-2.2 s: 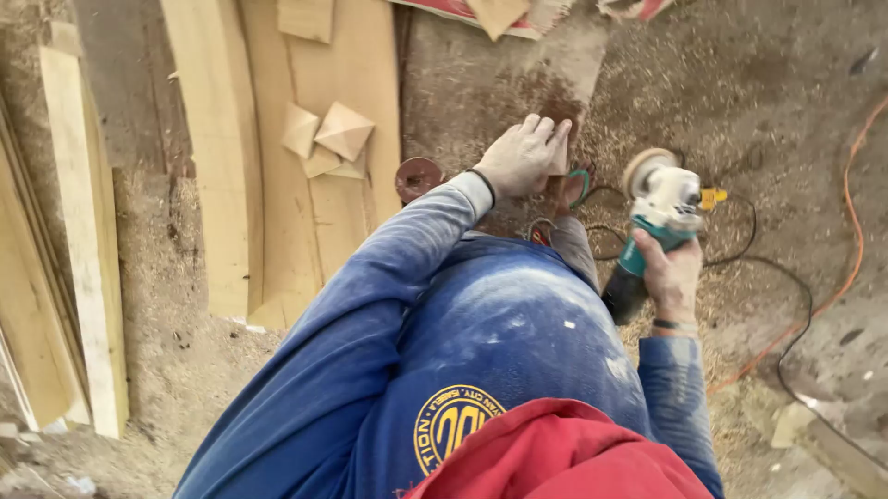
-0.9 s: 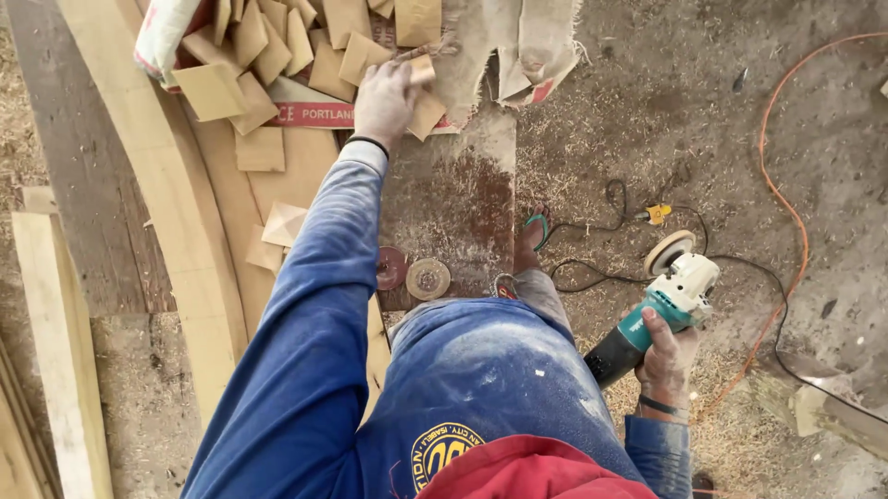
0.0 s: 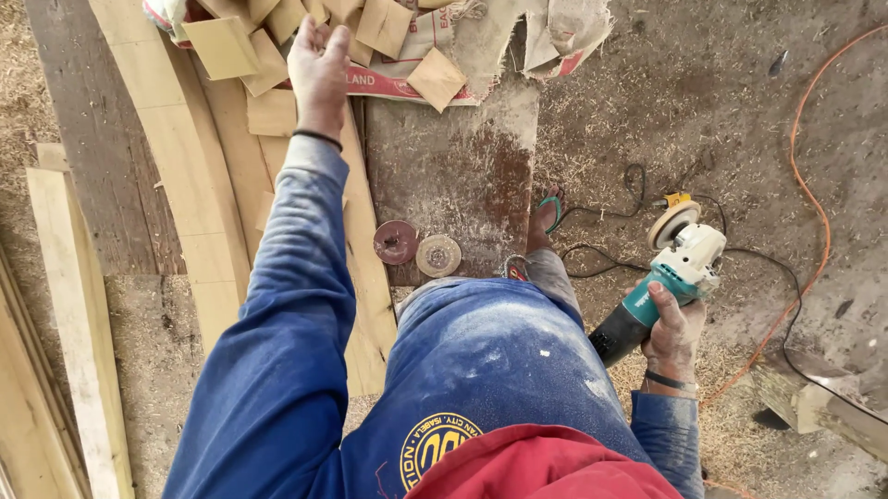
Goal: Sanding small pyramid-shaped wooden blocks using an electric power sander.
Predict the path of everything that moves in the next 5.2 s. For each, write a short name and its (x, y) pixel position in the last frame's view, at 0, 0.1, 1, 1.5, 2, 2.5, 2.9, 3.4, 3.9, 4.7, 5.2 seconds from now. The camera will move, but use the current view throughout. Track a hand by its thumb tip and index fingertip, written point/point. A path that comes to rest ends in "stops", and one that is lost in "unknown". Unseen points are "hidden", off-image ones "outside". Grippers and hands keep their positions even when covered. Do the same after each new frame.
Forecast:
teal and white electric sander: (669, 280) (670, 283) (671, 297) (667, 283) (666, 281) (698, 299) (700, 307) (637, 255) (547, 226) (542, 232) (571, 221)
pyramid-shaped wooden block: (222, 47) (222, 47) (222, 47) (191, 44) (402, 117) (485, 204) (525, 204) (526, 200) (513, 194) (522, 188) (521, 196)
pyramid-shaped wooden block: (327, 37) (359, 56) (490, 16) stops
left hand: (341, 32)/(317, 6) (378, 55)/(357, 37) (445, 17)/outside (222, 58)/(184, 31) (380, 137)/(382, 133) (449, 202)/(437, 194) (487, 207)/(489, 185) (502, 205)/(513, 178) (503, 200)/(516, 172) (508, 204)/(517, 171) (514, 206)/(520, 177)
right hand: (655, 285)/(664, 268) (653, 288)/(665, 269) (657, 301)/(670, 284) (650, 287)/(662, 267) (652, 301)/(642, 290) (671, 314)/(690, 288) (674, 317)/(689, 293) (611, 273)/(638, 244) (536, 262)/(572, 236) (536, 269)/(575, 240) (561, 259)/(602, 235)

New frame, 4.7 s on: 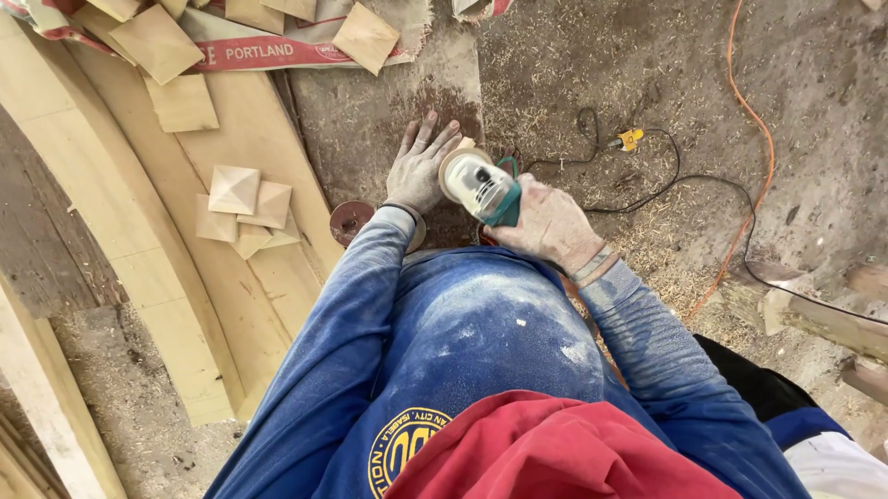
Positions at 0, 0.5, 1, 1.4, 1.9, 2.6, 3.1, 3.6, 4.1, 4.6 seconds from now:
teal and white electric sander: (488, 193) (515, 176) (507, 178) (549, 170) (820, 184) (669, 204) (522, 174) (472, 180) (498, 163) (496, 164)
pyramid-shaped wooden block: (458, 151) (456, 160) (439, 162) (426, 164) (415, 167) (426, 164) (435, 147) (447, 140) (440, 150) (440, 151)
left hand: (456, 169)/(458, 132) (462, 170)/(461, 138) (459, 159)/(475, 133) (434, 177)/(432, 150) (412, 185)/(421, 148) (432, 175)/(437, 153) (437, 158)/(441, 126) stops
right hand: (489, 232)/(524, 195) (511, 217)/(550, 185) (505, 220)/(535, 193) (527, 212)/(566, 197) (796, 187)/(797, 168) (643, 213)/(657, 193) (506, 211)/(545, 184) (470, 220)/(508, 188) (486, 204)/(526, 176) (489, 204)/(527, 177)

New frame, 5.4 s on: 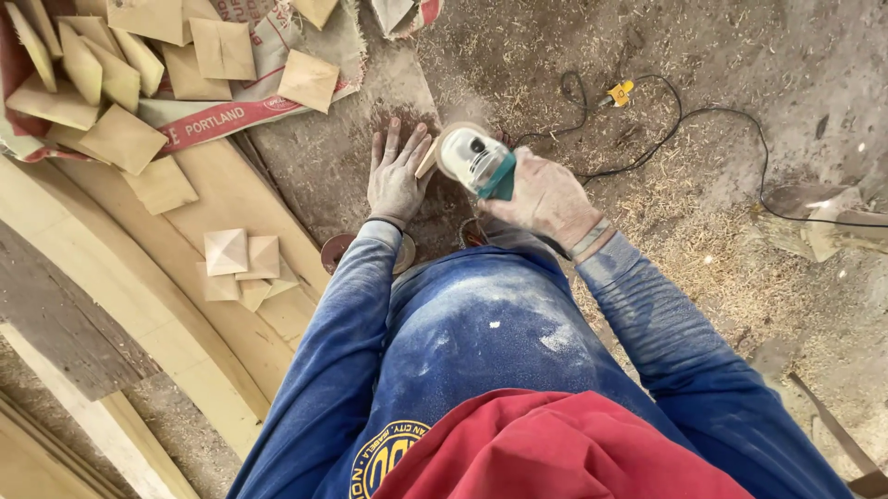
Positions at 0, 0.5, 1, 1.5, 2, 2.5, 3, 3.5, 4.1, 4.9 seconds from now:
teal and white electric sander: (481, 165) (524, 160) (453, 189) (459, 173) (450, 196) (505, 151) (506, 163) (448, 189) (460, 175) (466, 171)
pyramid-shaped wooden block: (427, 159) (420, 164) (422, 152) (420, 161) (426, 152) (424, 161) (418, 158) (433, 142) (429, 151) (428, 152)
left hand: (434, 164)/(428, 136) (424, 174)/(423, 152) (420, 164)/(421, 129) (425, 169)/(419, 132) (429, 179)/(418, 134) (421, 177)/(415, 143) (425, 167)/(415, 151) (433, 162)/(426, 125) stops
right hand: (483, 207)/(520, 175) (514, 205)/(543, 173) (457, 234)/(481, 190) (461, 217)/(498, 173) (458, 236)/(485, 193) (499, 196)/(528, 161) (497, 208)/(531, 171) (452, 233)/(486, 192) (463, 219)/(495, 175) (466, 211)/(498, 176)

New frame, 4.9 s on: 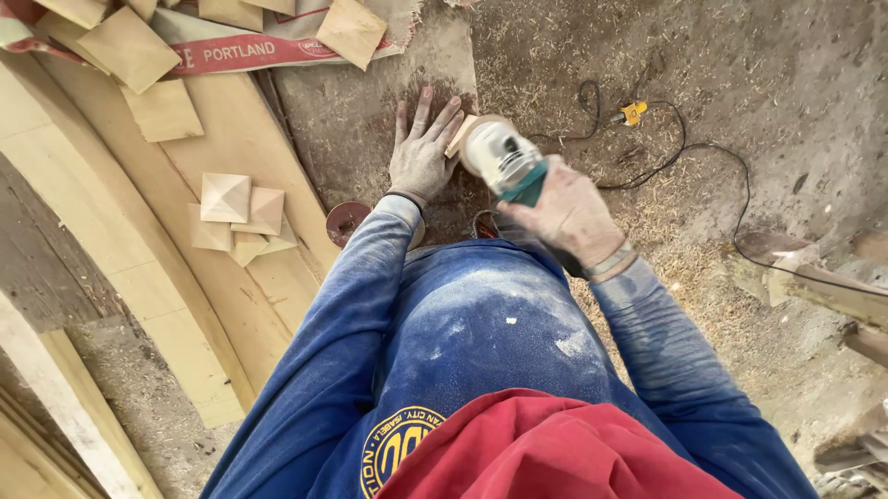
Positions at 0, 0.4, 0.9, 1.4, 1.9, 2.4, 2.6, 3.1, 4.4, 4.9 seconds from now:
teal and white electric sander: (508, 164) (503, 159) (500, 166) (518, 147) (558, 152) (551, 158) (543, 156) (547, 170) (546, 148) (549, 164)
pyramid-shaped wooden block: (459, 136) (454, 142) (457, 138) (454, 137) (447, 141) (455, 130) (481, 129) (490, 130) stops
left hand: (463, 154)/(462, 111) (459, 153)/(461, 111) (451, 152)/(461, 113) (458, 147)/(457, 112) (455, 158)/(442, 136) (444, 159)/(431, 108) (466, 152)/(468, 99) (473, 156)/(475, 101) (474, 144)/(474, 94) (473, 148)/(476, 96)
right hand: (502, 204)/(538, 174) (498, 204)/(541, 172) (496, 211)/(537, 184) (511, 191)/(556, 160) (540, 196)/(576, 172) (537, 195)/(575, 172) (532, 194)/(566, 173) (538, 205)/(563, 176) (539, 187)/(565, 163) (544, 196)/(571, 173)

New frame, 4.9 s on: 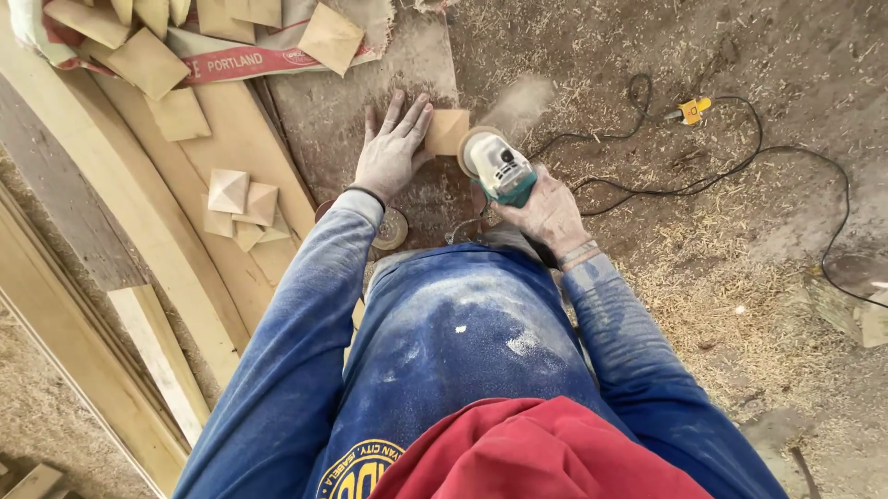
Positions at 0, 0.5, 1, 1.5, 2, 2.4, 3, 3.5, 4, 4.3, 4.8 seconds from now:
teal and white electric sander: (501, 171) (501, 156) (505, 148) (490, 152) (540, 158) (539, 160) (516, 145) (506, 145) (509, 152) (520, 150) (510, 154)
left hand: (431, 155)/(429, 104) (430, 151)/(435, 100) (428, 146)/(433, 98) (427, 146)/(434, 96) (422, 131)/(408, 91) (432, 147)/(415, 96) (446, 153)/(450, 99) stops
right hand: (493, 204)/(528, 179) (490, 191)/(527, 168) (492, 185)/(529, 164) (485, 189)/(519, 161) (522, 194)/(550, 167) (521, 195)/(551, 168) (502, 185)/(536, 162) (498, 182)/(533, 155) (499, 192)/(535, 166) stops

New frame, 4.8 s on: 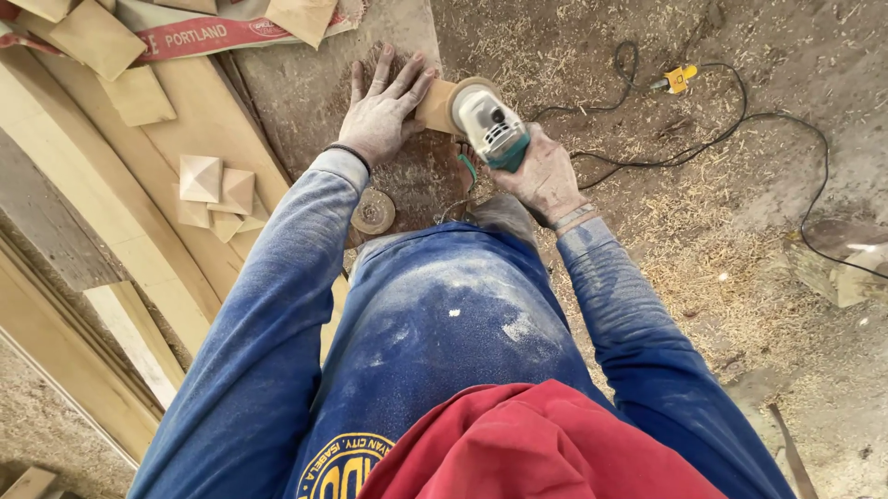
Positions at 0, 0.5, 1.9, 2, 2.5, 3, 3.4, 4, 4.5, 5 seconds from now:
teal and white electric sander: (494, 130) (498, 131) (489, 132) (491, 136) (494, 123) (495, 154) (543, 151) (493, 134) stops
pyramid-shaped wooden block: (438, 105) (439, 102) (438, 100) (438, 99) (434, 101) (438, 100) (410, 122) (435, 118) stops
left hand: (423, 128)/(431, 69) (421, 125)/(430, 66) (422, 125)/(428, 65) (421, 124)/(428, 65) (418, 123)/(423, 64) (420, 124)/(425, 64) (399, 118)/(382, 74) (423, 140)/(416, 80) stops
right hand: (489, 169)/(522, 141) (493, 174)/(525, 147) (479, 170)/(513, 144) (479, 174)/(511, 149) (482, 163)/(515, 133) (487, 194)/(519, 166) (523, 188)/(558, 170) (480, 177)/(511, 146) (477, 173)/(514, 143) (483, 175)/(520, 146)

